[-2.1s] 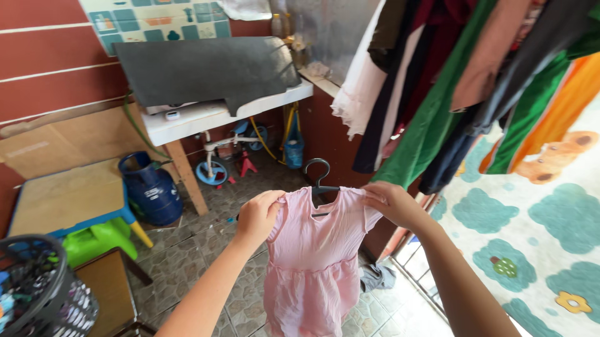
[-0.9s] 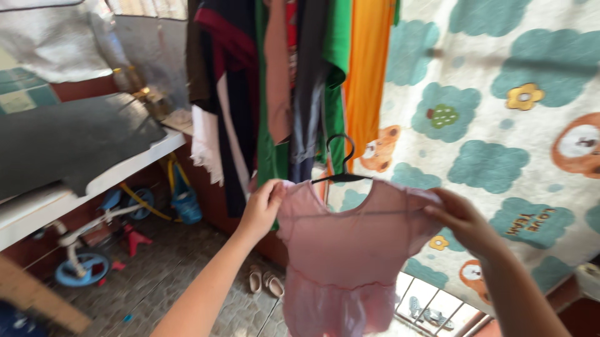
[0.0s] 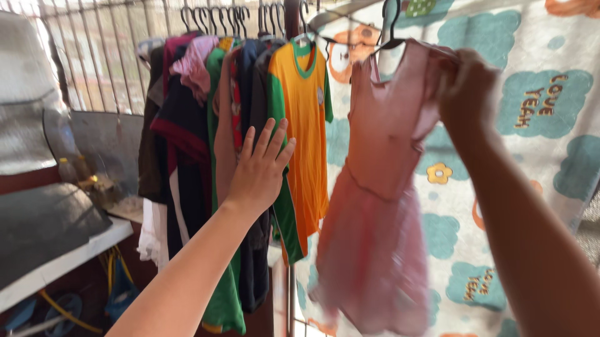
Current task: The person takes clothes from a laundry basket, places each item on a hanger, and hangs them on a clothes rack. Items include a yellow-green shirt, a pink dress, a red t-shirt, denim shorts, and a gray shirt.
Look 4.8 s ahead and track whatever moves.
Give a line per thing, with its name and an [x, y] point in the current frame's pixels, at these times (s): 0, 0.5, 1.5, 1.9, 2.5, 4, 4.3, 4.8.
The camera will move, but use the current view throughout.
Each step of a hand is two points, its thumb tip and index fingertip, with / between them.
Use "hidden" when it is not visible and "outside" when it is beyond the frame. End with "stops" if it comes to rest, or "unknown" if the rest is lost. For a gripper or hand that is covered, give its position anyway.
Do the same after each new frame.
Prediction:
light pink dress: [382, 187] [338, 160] [275, 237] hidden hidden hidden hidden hidden
black hanger of the pink dress: [391, 43] [325, 32] hidden hidden hidden hidden hidden hidden
left hand: [279, 166]/[293, 138] [259, 144]/[275, 125] [9, 321]/[33, 268] outside unknown
right hand: [451, 61]/[450, 63] [347, 49]/[353, 53] [110, 223]/[107, 178] outside unknown

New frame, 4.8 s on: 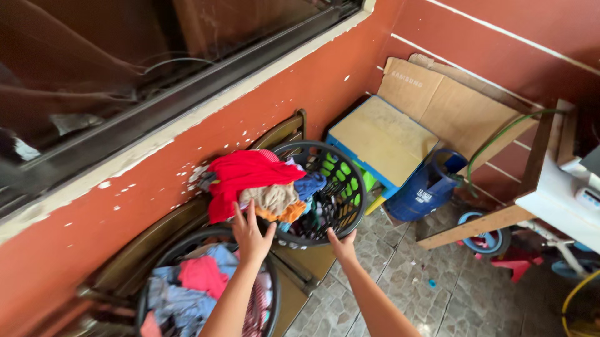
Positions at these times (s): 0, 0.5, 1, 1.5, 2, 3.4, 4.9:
perforated dark laundry basket: [305, 194] [310, 192] [310, 190] [315, 183] [321, 167] [316, 158] [316, 158]
round black laundry basin: [208, 292] [208, 292] [208, 292] [208, 292] [208, 292] [243, 290] [259, 256]
left hand: [274, 224]/[250, 199] [280, 210]/[258, 179] [278, 200]/[246, 180] [280, 189]/[276, 155] [277, 184]/[276, 156] [190, 300]/[172, 293] [275, 216]/[278, 196]
right hand: [327, 229]/[349, 222] [342, 221]/[359, 216] [354, 214]/[364, 212] [336, 224]/[335, 225] [348, 205]/[369, 197] [301, 257]/[286, 242] [330, 189]/[332, 193]

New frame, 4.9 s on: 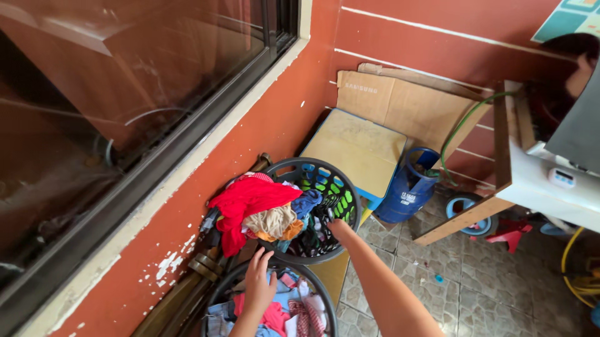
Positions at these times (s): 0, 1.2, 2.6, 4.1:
pinkish-red AERO t-shirt: [270, 315] [268, 308] [280, 258] [292, 243]
black hanger of the AERO t-shirt: hidden [321, 246] [330, 215] [366, 159]
left hand: [273, 273]/[271, 252] [254, 315]/[249, 299] [266, 226]/[266, 211] [238, 197]/[247, 196]
right hand: [324, 221]/[326, 224] [321, 261]/[325, 272] [323, 226]/[328, 205] [358, 192]/[357, 191]

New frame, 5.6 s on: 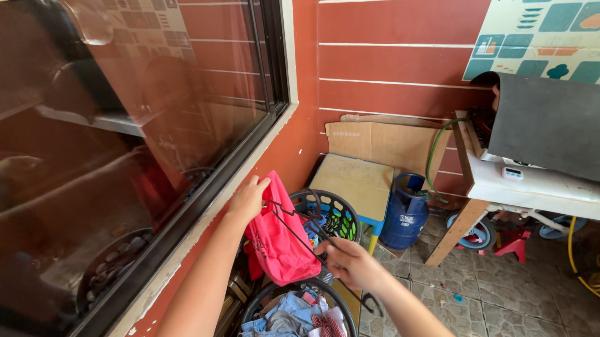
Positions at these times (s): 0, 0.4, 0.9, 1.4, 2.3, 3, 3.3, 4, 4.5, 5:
pinkish-red AERO t-shirt: [279, 236] [292, 243] [295, 238] [302, 253] [310, 242] [317, 240] [318, 232] [309, 227] [295, 195] [321, 41]
black hanger of the AERO t-shirt: [319, 242] [314, 224] [333, 223] [321, 192] [306, 191] [310, 179] [317, 175] [314, 162] [286, 128] outside
left hand: [259, 200]/[268, 180] [287, 204]/[302, 194] [287, 191]/[289, 189] [286, 196]/[285, 190] [270, 211]/[269, 204] [241, 186]/[244, 189] [256, 196]/[259, 191] [257, 188]/[252, 185] [232, 154]/[228, 151] [230, 36]/outside
right hand: [330, 247]/[318, 253] [314, 230]/[303, 233] [340, 225]/[320, 233] [317, 232]/[315, 226] [347, 188]/[336, 177] [361, 181]/[358, 178] [364, 179]/[363, 176] [368, 171]/[366, 166] [358, 146]/[355, 143] outside

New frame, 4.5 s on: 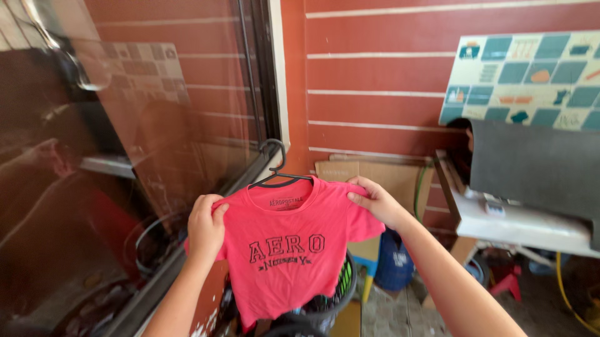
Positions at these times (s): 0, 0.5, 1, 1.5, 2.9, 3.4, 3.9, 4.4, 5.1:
pinkish-red AERO t-shirt: [286, 248] [309, 107] outside outside outside [272, 37] [272, 37] hidden hidden
black hanger of the AERO t-shirt: [278, 177] outside outside outside hidden hidden hidden hidden hidden
left hand: [226, 203]/[221, 200] [227, 97]/[202, 62] [225, 47]/outside [223, 35]/outside [270, 108]/[279, 77] [303, 185]/[308, 161] [312, 268]/[316, 241] [324, 304]/[329, 277] outside/[305, 315]
right hand: [348, 194]/[346, 191] [358, 24]/[354, 22] outside outside [339, 85]/[335, 87] [355, 176]/[350, 175] [349, 277]/[346, 262] [344, 327]/[348, 293] outside/[337, 314]

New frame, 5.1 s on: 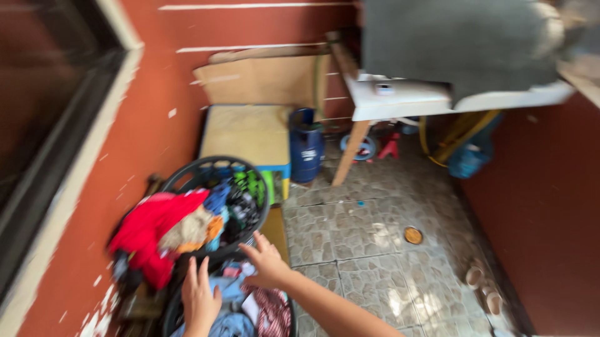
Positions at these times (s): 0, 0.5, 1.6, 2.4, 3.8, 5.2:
black plastic hanger: hidden hidden hidden hidden [249, 199] [260, 176]
blue denim shorts: [230, 314] [230, 314] [216, 303] [223, 307] [219, 285] [219, 285]
left hand: [218, 287]/[205, 258] [199, 315]/[182, 289] [213, 283]/[212, 272] [252, 305]/[252, 289] [216, 306]/[211, 291] [190, 277]/[195, 274]
right hand: [248, 284]/[241, 245] [247, 294]/[242, 258] [245, 305]/[243, 298] [266, 327]/[258, 307] [259, 214]/[258, 204] [272, 209]/[275, 208]

